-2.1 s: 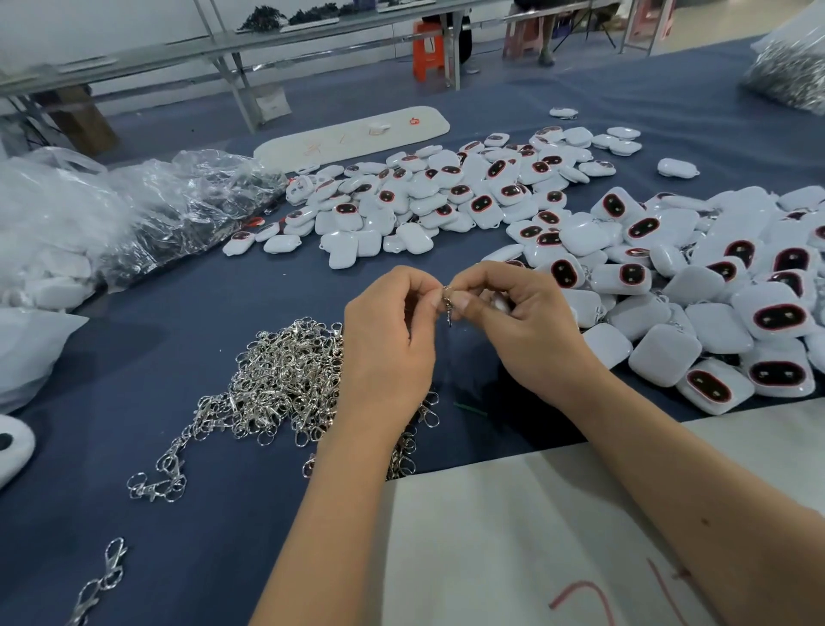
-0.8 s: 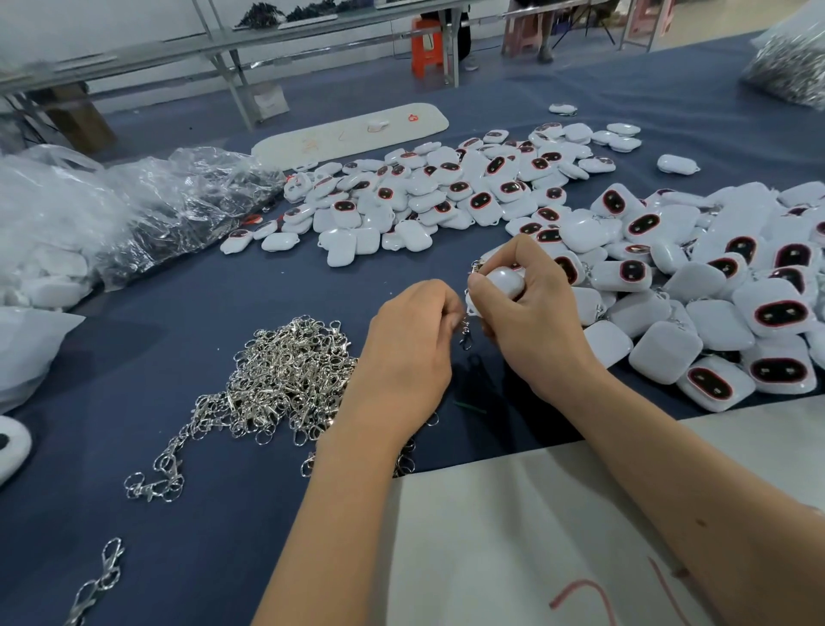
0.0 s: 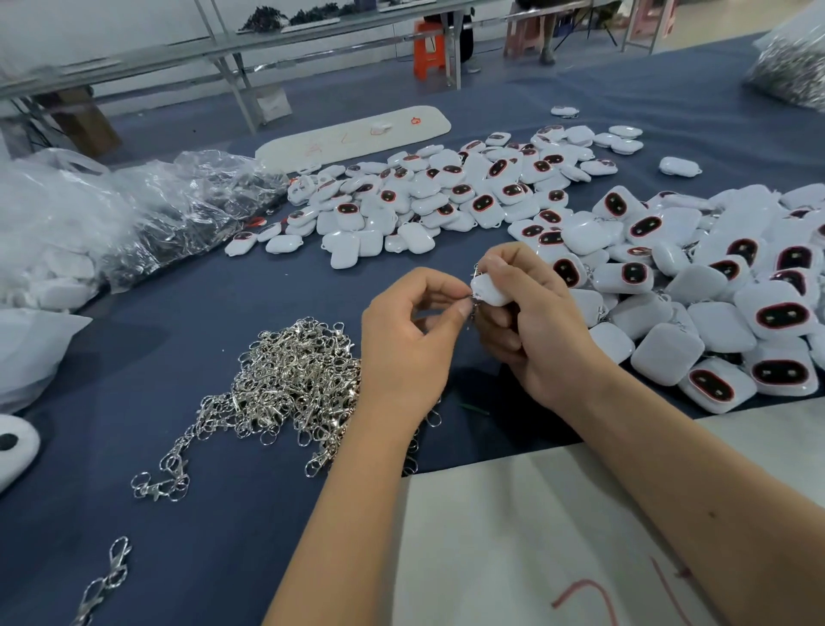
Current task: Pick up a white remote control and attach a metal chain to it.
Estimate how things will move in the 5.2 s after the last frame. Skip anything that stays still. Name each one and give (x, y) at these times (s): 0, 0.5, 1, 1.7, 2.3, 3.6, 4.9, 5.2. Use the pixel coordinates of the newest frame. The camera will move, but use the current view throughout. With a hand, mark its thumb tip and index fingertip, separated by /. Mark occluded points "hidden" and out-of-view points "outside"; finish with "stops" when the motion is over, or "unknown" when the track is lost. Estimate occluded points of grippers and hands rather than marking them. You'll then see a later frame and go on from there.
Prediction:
white remote control: (491, 289) (468, 290) (465, 274) (477, 278) (470, 272) (474, 269) (487, 270) (487, 270)
metal chain with clasp: (469, 311) hidden hidden (450, 304) (436, 291) (449, 287) (443, 280) (432, 279)
left hand: (463, 308)/(467, 301) (420, 310)/(437, 311) (427, 289)/(438, 284) (435, 302)/(447, 298) (422, 292)/(435, 292) (441, 291)/(446, 285) (428, 292)/(429, 281) (416, 288)/(417, 277)
right hand: (486, 263)/(485, 270) (452, 284)/(460, 287) (465, 279)/(451, 260) (464, 275)/(460, 280) (467, 276)/(452, 256) (478, 272)/(452, 259) (483, 282)/(469, 260) (483, 287)/(470, 261)

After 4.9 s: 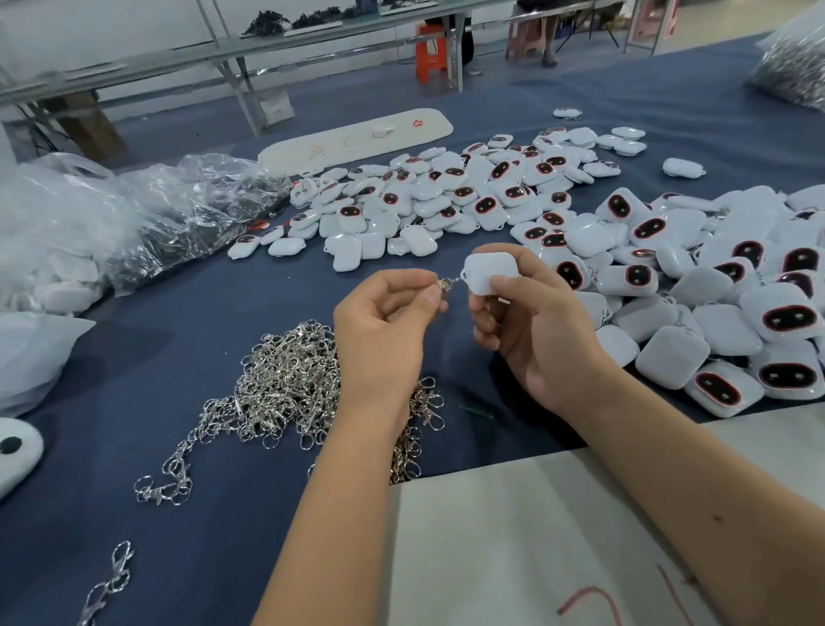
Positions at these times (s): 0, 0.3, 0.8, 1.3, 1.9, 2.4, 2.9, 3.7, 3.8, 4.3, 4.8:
white remote control: (490, 272) (490, 272) (539, 280) (589, 288) stops
white remote control: (419, 240) (419, 240) (419, 240) (414, 238) (446, 276) (481, 319) (499, 307) (498, 307) (492, 309) (494, 310) (482, 320)
metal chain with clasp: hidden hidden hidden hidden hidden (439, 308) (449, 300) (444, 297) (443, 299) (456, 327) (452, 324)
left hand: (430, 295)/(432, 284) (418, 291)/(419, 280) (423, 299)/(424, 294) (404, 334)/(412, 336) (410, 347)/(396, 348) (428, 309)/(424, 305) (446, 311)/(445, 309) (442, 307)/(444, 304) (441, 306)/(444, 305) (443, 320)/(447, 318) (422, 310)/(427, 311)
right hand: (486, 285)/(472, 263) (486, 290)/(473, 263) (562, 250)/(603, 212) (416, 295)/(404, 253) (410, 296)/(412, 274) (434, 310)/(428, 319) (453, 294)/(447, 303) (456, 302)/(449, 301) (457, 303)/(449, 300) (455, 303)/(449, 301) (451, 305)/(441, 282)

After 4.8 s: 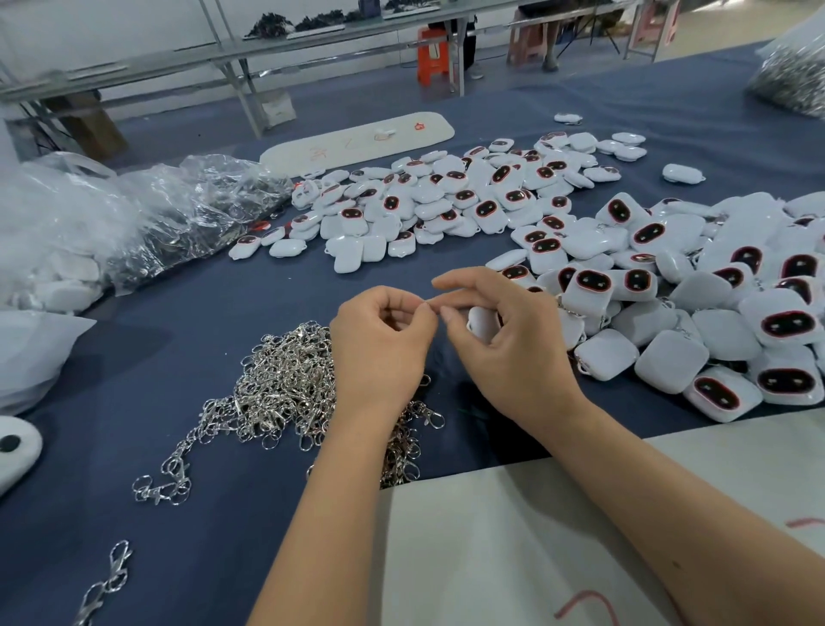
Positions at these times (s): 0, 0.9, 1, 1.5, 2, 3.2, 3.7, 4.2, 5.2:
white remote control: (482, 323) (489, 311) (490, 310) (490, 316) (490, 314) (483, 300) (486, 314) stops
metal chain with clasp: (452, 327) (444, 322) (445, 324) (442, 322) (438, 320) (449, 330) (462, 338) stops
left hand: (423, 312)/(428, 313) (435, 313)/(439, 316) (436, 311)/(440, 314) (430, 317)/(442, 321) (428, 310)/(439, 316) (426, 321)/(437, 328) (439, 329)/(449, 337) (438, 330)/(450, 339) (445, 332)/(454, 335)
right hand: (451, 308)/(442, 284) (451, 308)/(438, 313) (452, 308)/(443, 313) (451, 311)/(443, 311) (445, 306)/(435, 313) (473, 277)/(465, 283) (471, 285)/(470, 312) (470, 293)/(475, 320) (481, 308)/(468, 315)

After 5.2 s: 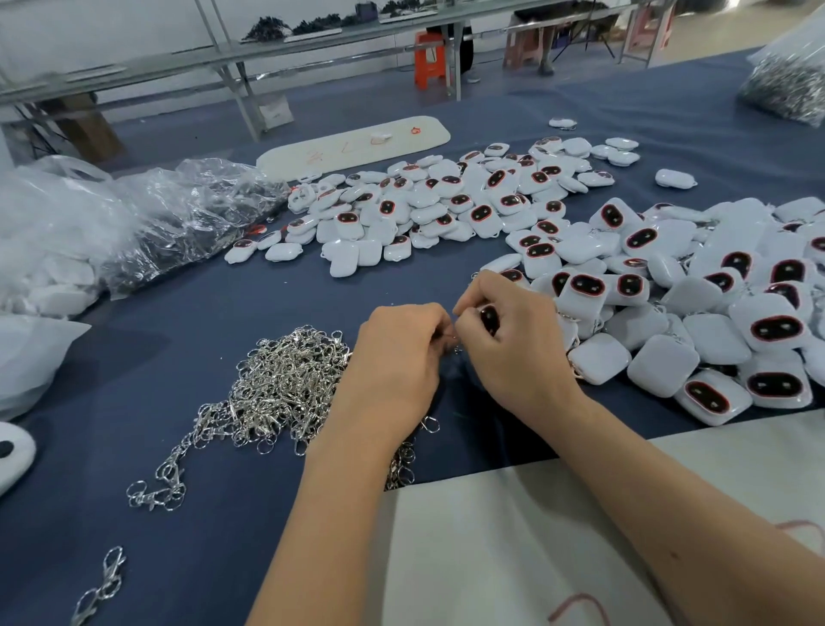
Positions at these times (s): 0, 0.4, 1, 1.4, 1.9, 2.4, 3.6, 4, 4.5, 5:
white remote control: (485, 321) (480, 301) (478, 300) (468, 302) (465, 286) (460, 301) (454, 292) (466, 289) (466, 292) (452, 289)
metal chain with clasp: (454, 347) (456, 305) (449, 333) (440, 328) (429, 321) hidden (407, 286) (424, 298) (424, 315) (437, 307)
left hand: (439, 337)/(449, 339) (448, 306)/(446, 296) (448, 317)/(451, 320) (436, 321)/(439, 319) (424, 297)/(428, 294) (416, 318)/(431, 320) (417, 299)/(413, 293) (431, 310)/(428, 305) (409, 302)/(419, 295) (428, 297)/(435, 298)
right hand: (475, 312)/(463, 319) (467, 278)/(477, 291) (471, 286)/(457, 277) (456, 286)/(455, 288) (458, 290)/(450, 273) (444, 304)/(449, 293) (448, 287)/(438, 281) (459, 281)/(456, 284) (461, 279)/(460, 290) (459, 284)/(449, 278)

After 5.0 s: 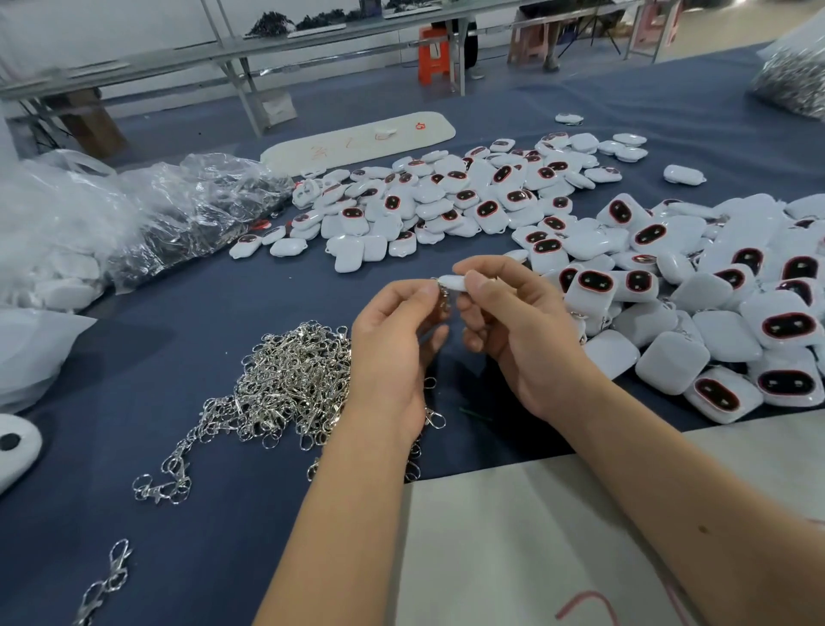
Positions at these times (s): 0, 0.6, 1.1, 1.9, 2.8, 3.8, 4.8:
white remote control: (462, 283) (462, 286) (464, 290) (489, 298) stops
white remote control: hidden hidden hidden hidden (431, 261) (473, 320) (489, 312)
metal chain with clasp: hidden hidden hidden hidden (421, 384) (421, 309) (448, 315)
left hand: (435, 292)/(442, 293) (415, 291)/(421, 288) (418, 305)/(427, 303) (439, 347)/(426, 353) (427, 404)/(427, 380) (413, 299)/(407, 309) (443, 313)/(444, 314)
right hand: (466, 279)/(456, 273) (452, 295)/(449, 272) (462, 292)/(463, 264) (512, 256)/(519, 245) (438, 267)/(419, 247) (434, 314)/(418, 325) (456, 311)/(457, 283)

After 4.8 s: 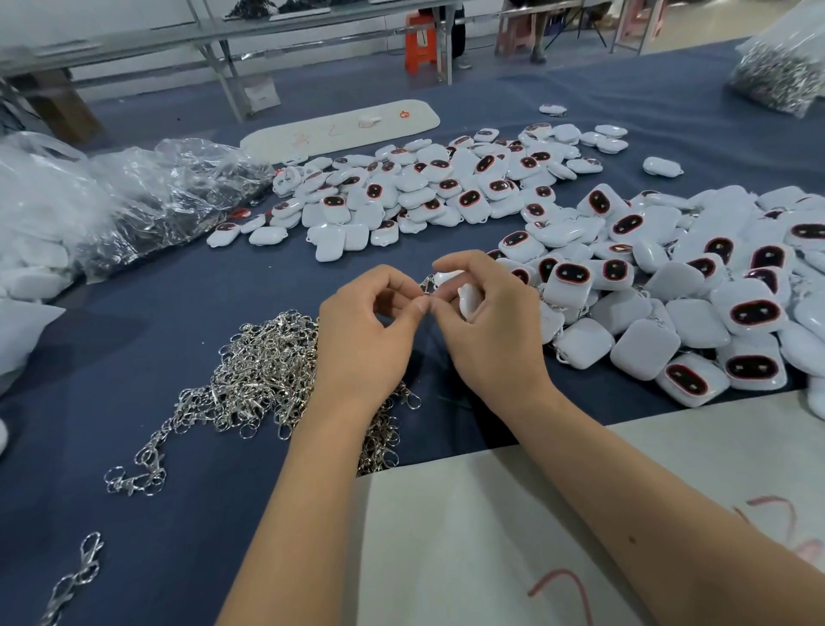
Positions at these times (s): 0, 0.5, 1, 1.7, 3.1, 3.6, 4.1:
white remote control: (469, 301) (463, 301) (471, 298) (468, 297) (474, 293) (448, 316) (471, 297)
metal chain with clasp: (428, 303) (423, 311) (423, 305) (425, 310) (434, 306) (414, 322) (420, 307)
left hand: (423, 302)/(424, 302) (414, 302)/(422, 307) (412, 300)/(419, 294) (417, 300)/(424, 296) (415, 293)/(428, 294) (396, 304)/(410, 312) (405, 295)/(416, 299)
right hand: (436, 300)/(437, 272) (435, 300)/(435, 267) (429, 294)/(422, 291) (429, 290)/(425, 294) (437, 287)/(428, 289) (422, 309)/(421, 313) (427, 295)/(420, 299)

